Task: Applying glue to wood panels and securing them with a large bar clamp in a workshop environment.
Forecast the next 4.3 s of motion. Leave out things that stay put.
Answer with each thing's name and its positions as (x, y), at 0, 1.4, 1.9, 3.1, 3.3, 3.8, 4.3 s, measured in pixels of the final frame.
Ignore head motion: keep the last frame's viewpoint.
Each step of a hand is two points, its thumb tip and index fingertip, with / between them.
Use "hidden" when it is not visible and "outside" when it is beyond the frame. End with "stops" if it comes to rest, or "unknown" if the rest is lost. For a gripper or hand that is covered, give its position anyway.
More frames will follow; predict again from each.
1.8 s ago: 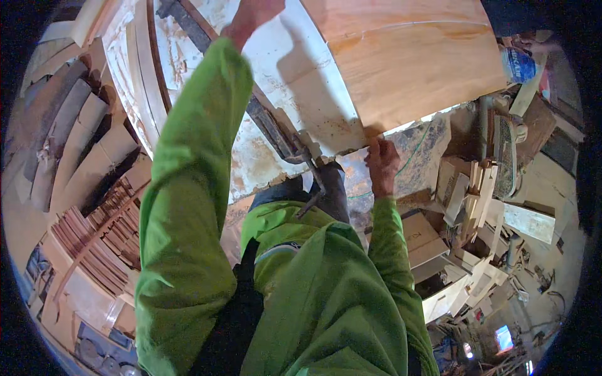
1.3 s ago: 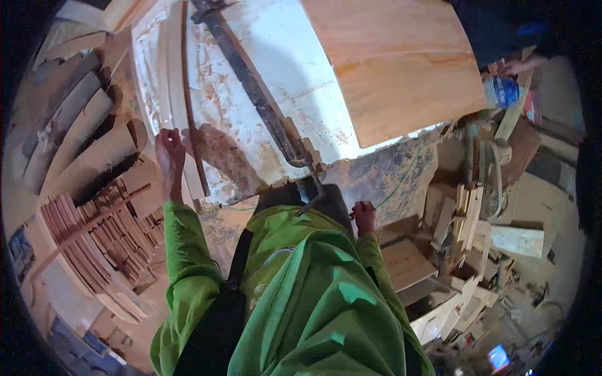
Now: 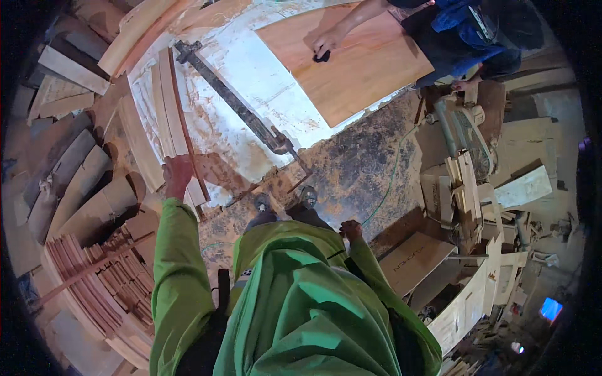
left hand: (187, 163)/(185, 161) (180, 165)/(177, 164) (246, 134)/(241, 133) (331, 187)/(329, 181) (326, 174)/(325, 168) (302, 149)/(300, 142) (211, 124)/(205, 119)
right hand: (342, 223)/(342, 226) (340, 239)/(340, 242) (349, 198)/(351, 199) (304, 289)/(299, 289) (303, 283)/(297, 283) (282, 284)/(279, 285) (318, 284)/(315, 284)

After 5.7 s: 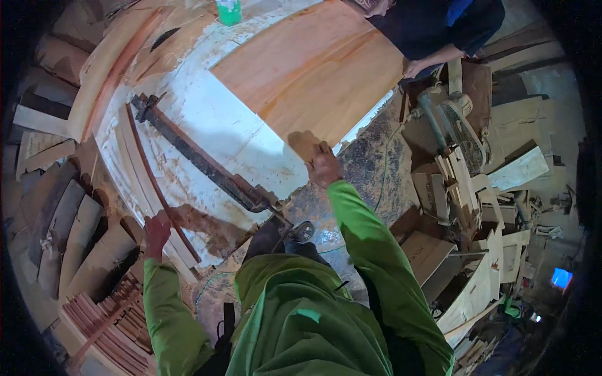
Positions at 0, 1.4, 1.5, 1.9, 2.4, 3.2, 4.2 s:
wide glued wood panel: (309, 73) (310, 71) (309, 70) (311, 71) (305, 77) (315, 88) (309, 84)
left hand: (167, 224)/(161, 220) (222, 77)/(216, 67) (221, 76)/(215, 66) (220, 77)/(215, 67) (221, 75)/(214, 69) (228, 100)/(222, 89) (220, 93)/(204, 82)
right hand: (308, 165)/(315, 147) (314, 162)/(337, 148) (311, 162)/(332, 145) (312, 166)/(338, 148) (316, 164)/(323, 159) (346, 173)/(347, 175) (347, 153)/(347, 159)

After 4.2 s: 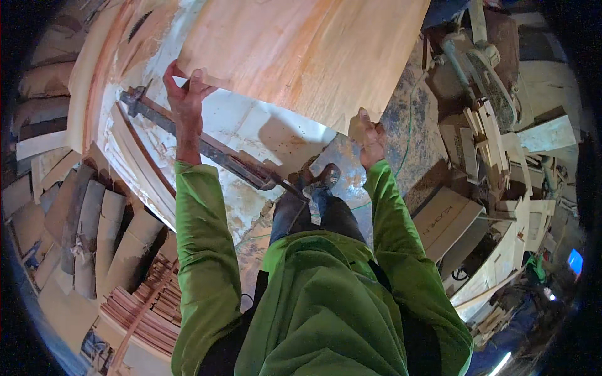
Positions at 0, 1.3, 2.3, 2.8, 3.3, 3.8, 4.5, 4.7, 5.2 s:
wide glued wood panel: (306, 39) (242, 7) (263, 41) (373, 42) (364, 27) (319, 36) (309, 43) (306, 37) (315, 45)
right hand: (365, 115)/(366, 119) (277, 97)/(261, 98) unknown

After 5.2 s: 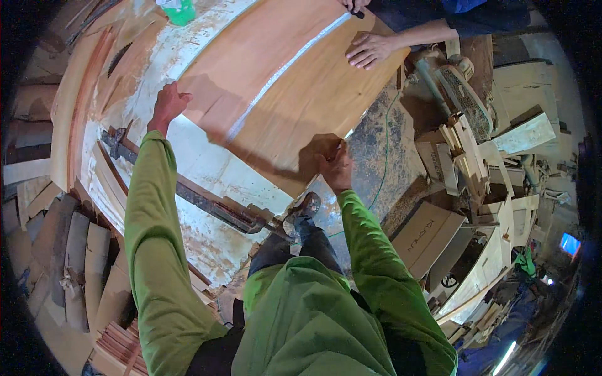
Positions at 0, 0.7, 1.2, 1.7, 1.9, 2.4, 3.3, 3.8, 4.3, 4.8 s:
left hand: (189, 97)/(176, 84) (188, 117)/(186, 98) (178, 203)/(172, 190) (221, 293)/(215, 287) (214, 280)/(208, 274) (197, 242)/(190, 235) (182, 203)/(185, 200) (164, 245)/(171, 246) (164, 254)/(174, 257) (164, 254)/(174, 256)
right hand: (316, 155)/(336, 137) (293, 174)/(294, 146) (304, 202)/(305, 181) (339, 229)/(341, 225) (351, 223)/(354, 222) (295, 240)/(299, 223) (268, 219)/(273, 213) (281, 229)/(278, 233) (281, 238)/(281, 242) (281, 238)/(282, 239)

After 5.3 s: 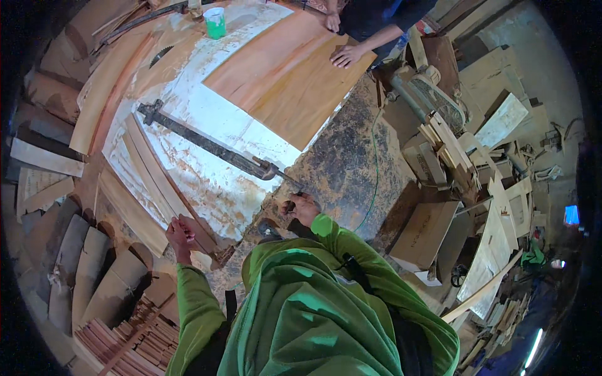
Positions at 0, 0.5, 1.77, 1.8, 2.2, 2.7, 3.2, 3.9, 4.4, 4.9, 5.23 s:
long metal bar clamp: (213, 148) (213, 148) (258, 126) (258, 125) (267, 115) (268, 112) (268, 113) (274, 115) (270, 117) (289, 114) (296, 105)
left hand: (173, 218)/(183, 224) (179, 213)/(184, 217) (242, 114)/(243, 119) (243, 112)/(244, 118) (255, 100)/(254, 106) (259, 97)/(257, 102) (261, 100)/(258, 105) (258, 95)/(257, 101) (255, 95)/(252, 101) (271, 92)/(268, 98) (273, 86)/(269, 92)
right hand: (292, 195)/(293, 199) (299, 196)/(295, 193) (354, 172)/(350, 172) (354, 172)/(349, 172) (351, 166)/(347, 167) (346, 170)/(341, 170) (352, 165)/(350, 160) (349, 170)/(352, 159) (350, 155)/(346, 158) (357, 151)/(353, 155) (364, 150)/(359, 155)

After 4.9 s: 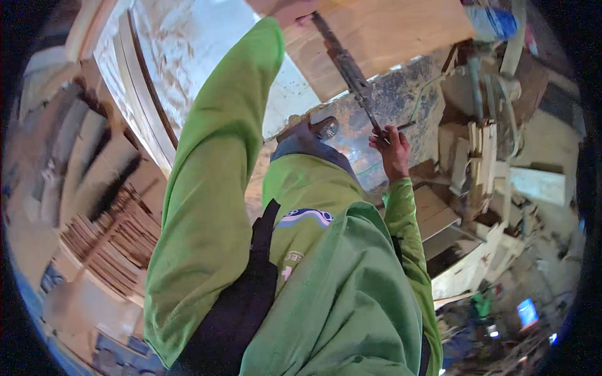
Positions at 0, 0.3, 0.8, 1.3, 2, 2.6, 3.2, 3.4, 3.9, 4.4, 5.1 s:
long metal bar clamp: (331, 42) (344, 37) (357, 45) (391, 125) (385, 82) (378, 46) (388, 44) (381, 44) (379, 45) (381, 43) hidden
left hand: (317, 5)/(312, 12) (322, 1)/(315, 5) (310, 1)/(310, 4) (309, 6)/(308, 8) (319, 11)/(317, 14) (330, 12)/(327, 15) (338, 14)/(333, 18) (338, 14)/(334, 17) (341, 13)/(337, 18) stops
right hand: (393, 130)/(386, 129) (401, 135)/(393, 133) (397, 135)/(393, 133) (396, 146)/(401, 139) (379, 151)/(378, 145) (416, 135)/(406, 131) (424, 133)/(417, 127) (408, 128)/(401, 126) (393, 127)/(404, 124) (402, 126)/(404, 122) (400, 124)/(402, 119)

